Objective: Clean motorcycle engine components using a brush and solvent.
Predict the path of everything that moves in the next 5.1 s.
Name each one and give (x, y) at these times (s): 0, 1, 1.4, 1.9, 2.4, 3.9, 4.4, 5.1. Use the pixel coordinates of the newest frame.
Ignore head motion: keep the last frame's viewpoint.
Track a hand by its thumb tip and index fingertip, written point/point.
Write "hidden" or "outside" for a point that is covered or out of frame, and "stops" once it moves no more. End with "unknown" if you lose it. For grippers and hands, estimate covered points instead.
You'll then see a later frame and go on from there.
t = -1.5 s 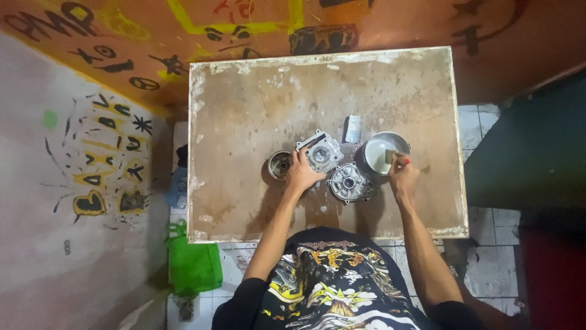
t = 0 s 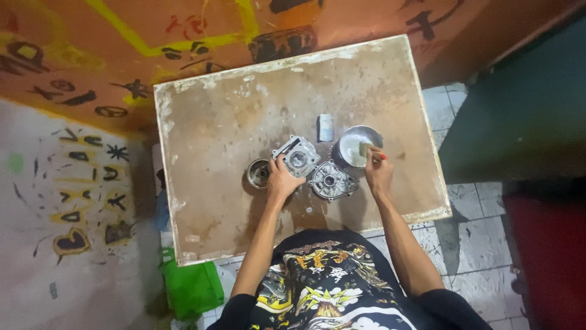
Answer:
paintbrush with red-tipped wooden handle: (371, 152) (309, 163) (320, 151) (326, 148) (326, 151) (321, 158) (321, 165) (318, 167)
left hand: (304, 179)/(280, 153) (306, 179)/(285, 155) (303, 176)/(284, 154) (309, 178)/(283, 154) (304, 180)/(283, 153) (305, 175)/(281, 149) (306, 174)/(292, 143) (296, 159)/(290, 136)
right hand: (369, 151)/(369, 151) (317, 169)/(310, 163) (320, 151)/(319, 145) (325, 154)/(323, 146) (325, 151)/(322, 146) (322, 160)/(318, 154) (322, 174)/(320, 168) (314, 168)/(314, 165)

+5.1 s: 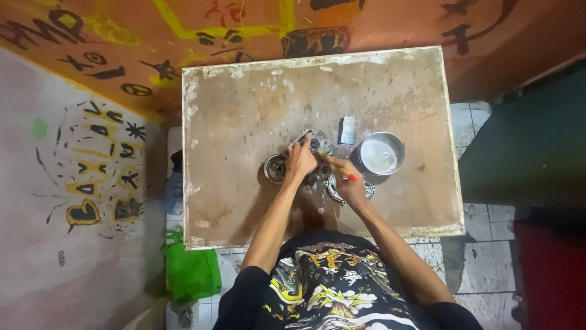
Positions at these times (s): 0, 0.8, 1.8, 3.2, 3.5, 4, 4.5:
paintbrush with red-tipped wooden handle: (335, 166) (331, 170) (340, 148) (333, 156) (324, 170) (331, 171) (324, 171)
aluminium engine cylinder head: (314, 149) (319, 165) stops
left hand: (310, 157)/(307, 133) (312, 165)/(306, 150) (313, 174)/(302, 157) (312, 180)/(303, 164) (311, 178)/(302, 161) (305, 181)/(302, 161) (312, 175)/(302, 160)
right hand: (332, 167)/(332, 164) (331, 174)/(328, 173) (339, 151)/(334, 141) (334, 160)/(327, 153) (333, 174)/(321, 171) (339, 177)/(332, 176) (336, 175)/(322, 170)

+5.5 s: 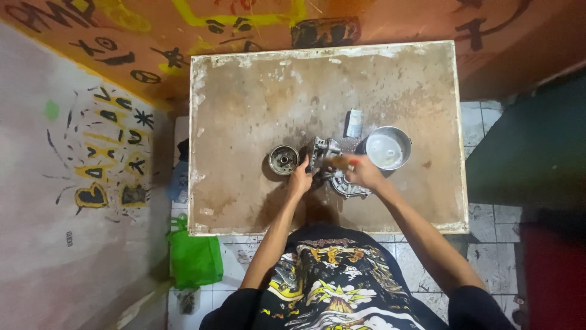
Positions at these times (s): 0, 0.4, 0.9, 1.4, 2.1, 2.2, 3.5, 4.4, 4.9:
paintbrush with red-tipped wooden handle: (340, 162) (333, 167) (322, 172) (324, 169) (346, 145) (341, 149) (331, 159) (327, 168) (326, 159)
right hand: (350, 168)/(334, 164) (337, 174)/(332, 170) (332, 182)/(319, 173) (330, 178)/(323, 173) (346, 140)/(347, 142) (340, 148)/(338, 151) (332, 156)/(331, 156) (327, 171)/(326, 166) (327, 158)/(332, 159)

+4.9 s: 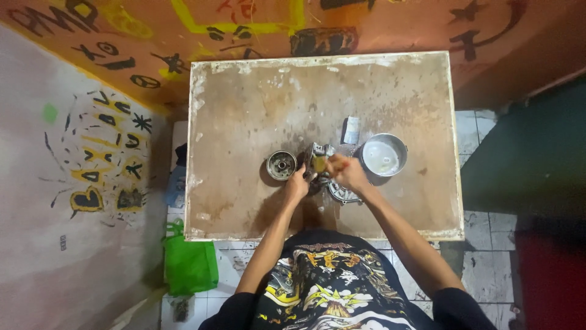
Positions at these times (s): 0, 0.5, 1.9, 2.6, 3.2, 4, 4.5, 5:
paintbrush with red-tipped wooden handle: (325, 164) (338, 157) (340, 150) (327, 170) (348, 158) (353, 151) (351, 146) (357, 148)
right hand: (326, 163)/(330, 164) (338, 156)/(340, 157) (341, 151)/(342, 150) (327, 170)/(329, 168) (354, 153)/(352, 156) (352, 148)/(354, 149) (352, 142)/(353, 143) (354, 147)/(358, 153)

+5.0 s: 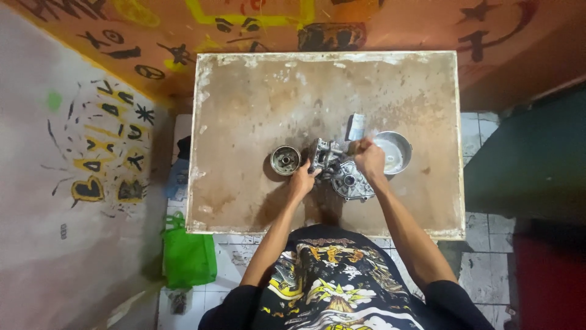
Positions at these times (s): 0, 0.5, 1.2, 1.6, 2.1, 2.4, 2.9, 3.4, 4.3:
paintbrush with red-tipped wooden handle: (359, 145) (353, 142) (336, 156) (335, 160) (346, 161) (333, 169) (324, 179) (326, 178) (320, 179)
left hand: (320, 170)/(310, 156) (319, 170)/(309, 156) (316, 171)/(308, 157) (317, 170)/(308, 156) (317, 170)/(308, 154) (318, 170)/(306, 155) (303, 175)/(306, 168) (302, 175)/(304, 173) (302, 171)/(306, 172)
right hand: (356, 144)/(360, 150) (353, 140)/(353, 139) (338, 151)/(335, 151) (340, 155)/(338, 157) (347, 159)/(349, 165) (337, 169)/(337, 170) (325, 186)/(324, 181) (326, 184)/(330, 182) (322, 183)/(323, 181)

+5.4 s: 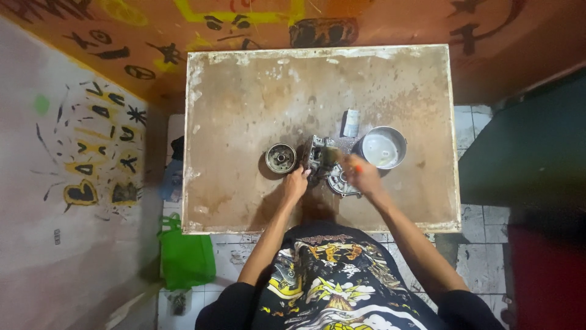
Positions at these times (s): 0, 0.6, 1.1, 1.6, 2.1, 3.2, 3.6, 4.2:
paintbrush with red-tipped wooden handle: (342, 159) (345, 147) (350, 142) (348, 141) (337, 145) (329, 152) (333, 157) (345, 134)
right hand: (348, 167)/(344, 163) (343, 149)/(344, 144) (348, 144)/(350, 142) (346, 145)/(348, 138) (337, 149)/(335, 142) (335, 156)/(327, 153) (334, 159)/(330, 155) (349, 145)/(343, 134)

